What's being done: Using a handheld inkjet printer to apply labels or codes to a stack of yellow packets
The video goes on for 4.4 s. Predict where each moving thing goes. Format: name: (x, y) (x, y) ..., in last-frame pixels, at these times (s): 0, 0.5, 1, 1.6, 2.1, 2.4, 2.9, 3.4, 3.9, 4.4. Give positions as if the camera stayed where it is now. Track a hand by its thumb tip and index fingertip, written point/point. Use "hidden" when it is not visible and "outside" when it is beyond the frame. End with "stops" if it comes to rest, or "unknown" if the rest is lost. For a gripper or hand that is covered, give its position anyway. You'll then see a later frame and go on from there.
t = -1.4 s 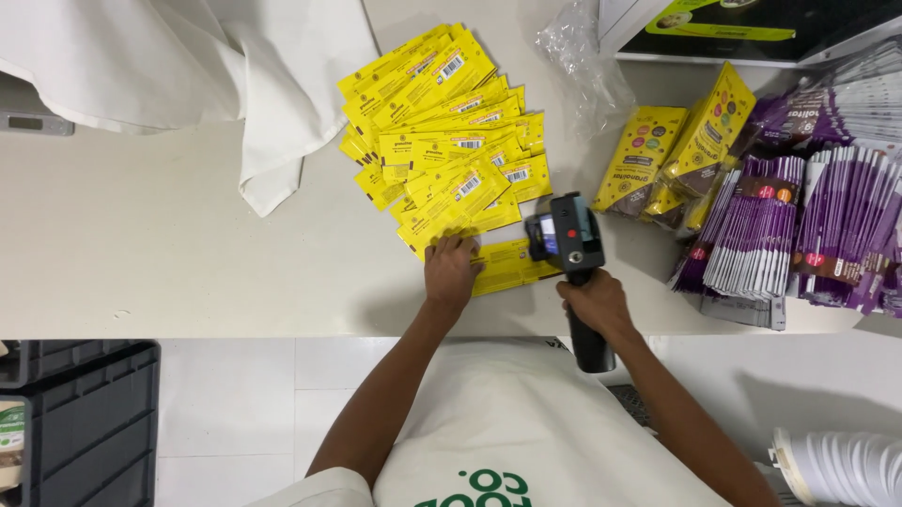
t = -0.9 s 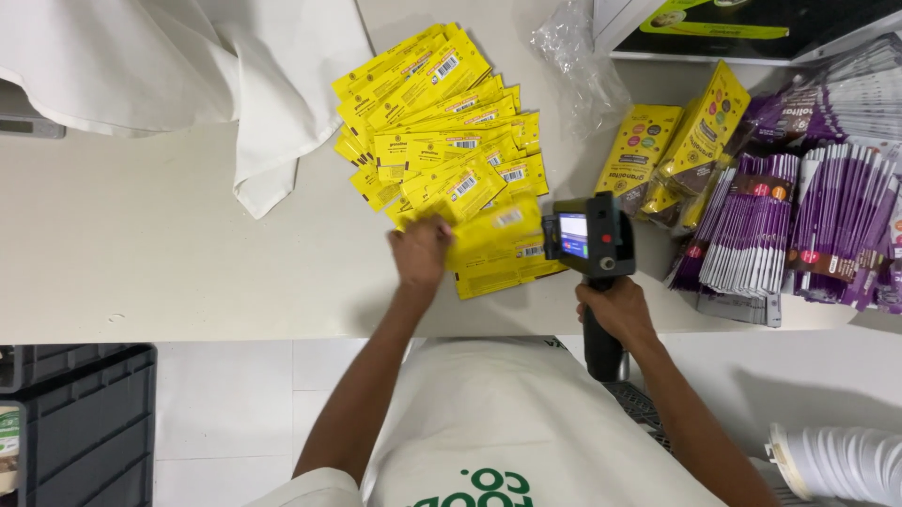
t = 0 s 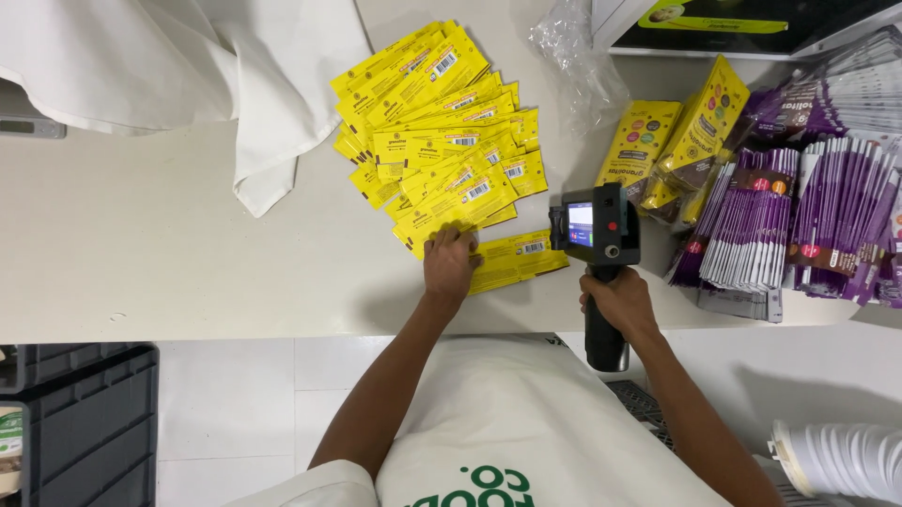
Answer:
black handheld inkjet printer: (600, 246) (574, 254) (568, 250) (539, 254) (601, 249) (594, 251) (541, 251) (573, 249) (573, 247) (592, 247)
yellow packet with barcode: (507, 259) (459, 207) (457, 200) (457, 200) hidden hidden hidden hidden hidden hidden
yellow packet with barcode: hidden (505, 263) (503, 260) (475, 197) (475, 197) (475, 197) (475, 197) hidden hidden hidden
yellow packet with barcode: hidden hidden hidden (492, 264) (452, 184) (451, 165) stops
yellow packet with barcode: hidden hidden hidden hidden (502, 255) (502, 255) (494, 258) (453, 200) stops
yellow packet with barcode: hidden hidden hidden hidden hidden hidden hidden (499, 256) (503, 257) (479, 211)
left hand: (480, 260)/(473, 251) (471, 243)/(461, 232) (481, 265)/(475, 259) (482, 263)/(477, 249) (452, 213)/(446, 205) (459, 202)/(453, 187) (482, 258)/(476, 244) (449, 222)/(439, 202) (484, 257)/(479, 250) (453, 218)/(451, 216)
right hand: (579, 281)/(588, 295) (554, 293)/(564, 308) (554, 286)/(569, 293) (529, 291)/(540, 299) (579, 287)/(574, 277) (573, 291)/(570, 291) (531, 286)/(542, 296) (551, 283)/(561, 297) (553, 282)/(566, 291) (569, 286)/(562, 273)

